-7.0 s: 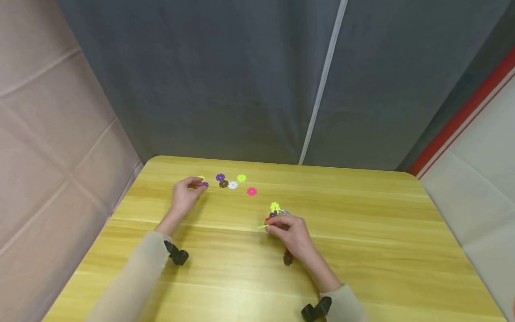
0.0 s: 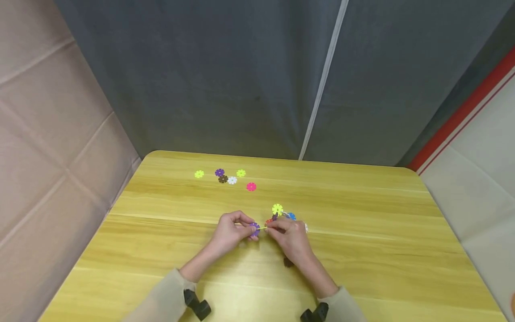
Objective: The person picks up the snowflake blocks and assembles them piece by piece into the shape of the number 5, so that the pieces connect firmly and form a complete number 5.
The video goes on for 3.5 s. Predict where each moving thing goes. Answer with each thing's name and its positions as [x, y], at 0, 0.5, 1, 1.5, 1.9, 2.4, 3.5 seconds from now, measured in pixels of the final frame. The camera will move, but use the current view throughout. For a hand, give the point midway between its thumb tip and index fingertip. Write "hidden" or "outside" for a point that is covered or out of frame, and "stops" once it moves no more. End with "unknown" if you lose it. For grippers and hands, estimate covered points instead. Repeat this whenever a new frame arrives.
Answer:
multicolored snowflake block chain: [285, 214] [284, 208] [281, 208] [276, 207] [273, 201] [274, 199] [274, 195]
purple snowflake block: [255, 229] [257, 230] [256, 235] [258, 236] [262, 232] [264, 230] [268, 225]
left hand: [254, 230] [255, 228] [255, 232] [258, 234] [260, 230] [263, 229] [218, 188]

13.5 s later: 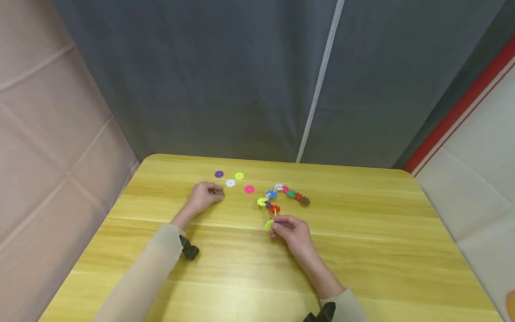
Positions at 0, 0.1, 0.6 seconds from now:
brown snowflake block: [220, 193] [221, 195] [225, 209]
left hand: [222, 195] [222, 196] [225, 207]

